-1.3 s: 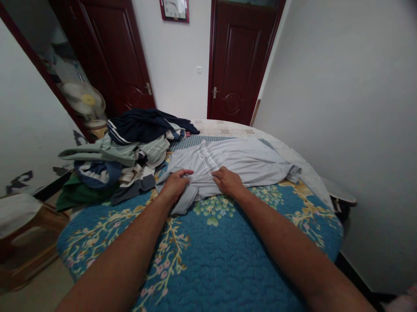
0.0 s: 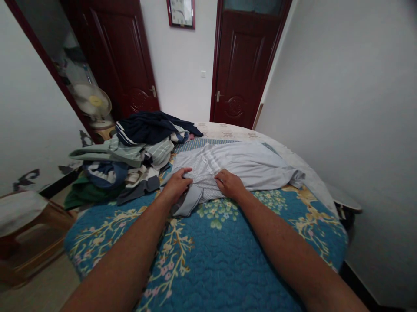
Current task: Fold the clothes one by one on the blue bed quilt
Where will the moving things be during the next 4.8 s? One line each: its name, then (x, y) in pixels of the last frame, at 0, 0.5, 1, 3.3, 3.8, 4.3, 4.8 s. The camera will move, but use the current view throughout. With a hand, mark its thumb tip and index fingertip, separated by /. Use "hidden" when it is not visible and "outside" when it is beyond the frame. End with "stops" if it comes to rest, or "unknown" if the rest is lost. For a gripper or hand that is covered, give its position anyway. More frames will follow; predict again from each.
light grey striped polo shirt: (235, 165) (233, 165) (231, 164) (231, 168) (232, 162) (238, 178) (230, 164)
left hand: (195, 180)/(193, 170) (191, 195)/(194, 184) (186, 200)/(187, 192) (167, 177)/(166, 174) (165, 177)/(165, 173) (109, 130)/(111, 126) (181, 134)/(177, 128)
right hand: (217, 181)/(215, 178) (232, 177)/(231, 172) (223, 183)/(223, 178) unknown

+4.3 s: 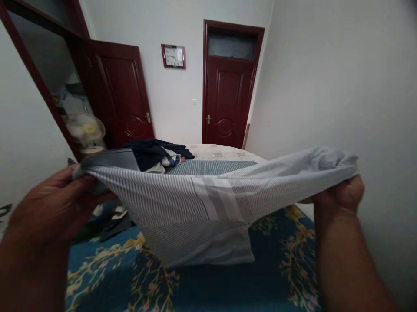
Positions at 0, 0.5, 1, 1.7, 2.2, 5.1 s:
light grey striped polo shirt: (218, 204) (220, 185) (219, 183) (218, 183) (221, 184) (229, 205)
left hand: (103, 169)/(104, 164) (171, 160)/(168, 154) (176, 193)/(173, 190) (168, 194)/(168, 193) (168, 194)/(169, 193) (183, 204)/(185, 203)

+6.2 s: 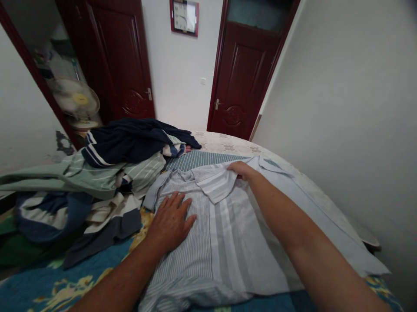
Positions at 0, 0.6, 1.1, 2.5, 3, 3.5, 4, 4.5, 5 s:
light grey striped polo shirt: (246, 225) (246, 222) (240, 213) (237, 205) (237, 205) (257, 216) (243, 212) (245, 219) (244, 220)
left hand: (193, 216)/(193, 201) (192, 214)/(190, 199) (194, 217)/(192, 202) (183, 217)/(185, 205) unknown
right hand: (228, 165)/(229, 165) (221, 172)/(217, 171) (191, 169)/(191, 157) (280, 212)/(278, 201) (360, 234)/(347, 225) (363, 251)/(343, 235) (317, 235)/(316, 221) (268, 215)/(265, 205) (251, 213)/(248, 202)

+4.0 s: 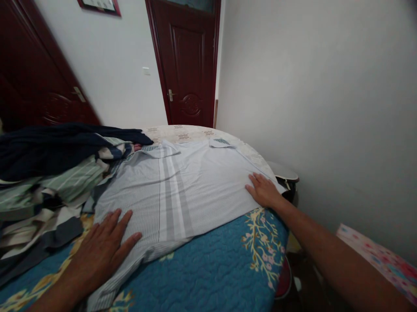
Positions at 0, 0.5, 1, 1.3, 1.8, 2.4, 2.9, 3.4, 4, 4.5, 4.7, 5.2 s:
left hand: (133, 236)/(132, 215) (70, 205)/(73, 198) (101, 198)/(97, 203) (93, 198)/(90, 200) (115, 201)/(113, 189) (152, 220)/(157, 201) (154, 207)/(156, 189) (164, 181)/(160, 172) (164, 180)/(161, 169) (162, 214)/(170, 195) (160, 219)/(167, 199) (206, 226)/(209, 202)
right hand: (246, 186)/(248, 177) (211, 184)/(211, 178) (197, 187)/(196, 179) (197, 187)/(197, 179) (195, 187)/(194, 179) (164, 177)/(166, 168) (177, 167)/(180, 160) (211, 162)/(214, 156) (219, 164)/(222, 157) (226, 182)/(230, 171) (242, 181)/(249, 172) (224, 193)/(225, 180)

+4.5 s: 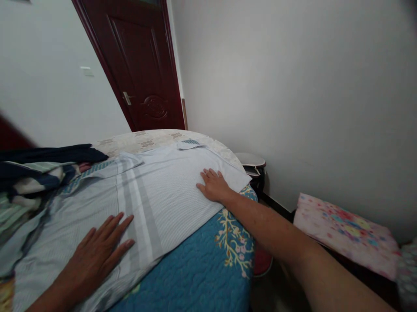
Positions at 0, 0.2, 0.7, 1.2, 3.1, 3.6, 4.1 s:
light grey striped polo shirt: (155, 201) (154, 199) (155, 195) (156, 193) (161, 197) (144, 182) (152, 180)
left hand: (126, 242)/(135, 217) (123, 249)/(131, 223) (177, 241)/(178, 213) (189, 240)/(187, 214) unknown
right hand: (197, 185)/(201, 173) (213, 180)/(219, 170) (194, 198)/(195, 183) (205, 194)/(209, 179) (245, 176)/(243, 171) (215, 138)/(213, 138) (213, 155)/(217, 153)

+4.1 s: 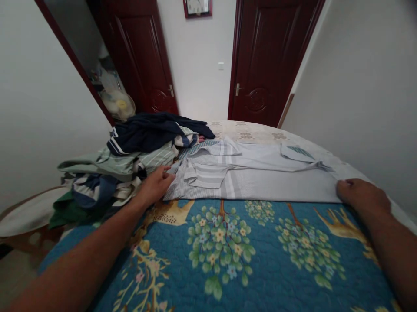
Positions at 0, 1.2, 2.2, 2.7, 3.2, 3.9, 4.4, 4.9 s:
light grey striped polo shirt: (248, 173) (242, 186) (257, 200) (249, 199) (254, 202) (254, 201) (247, 199) (245, 198)
left hand: (176, 175)/(173, 168) (159, 189)/(158, 190) (178, 188)/(176, 190) (183, 192)/(180, 180) (173, 188)/(175, 186) (182, 197)/(183, 198) (171, 206)/(179, 196) (172, 209)/(187, 190)
right hand: (338, 183)/(344, 182) (383, 212)/(382, 213) (203, 218)/(203, 208) (212, 205)/(207, 204) (216, 207)/(210, 207) (215, 212)/(207, 208) (215, 212)/(211, 214) (216, 209)/(213, 212)

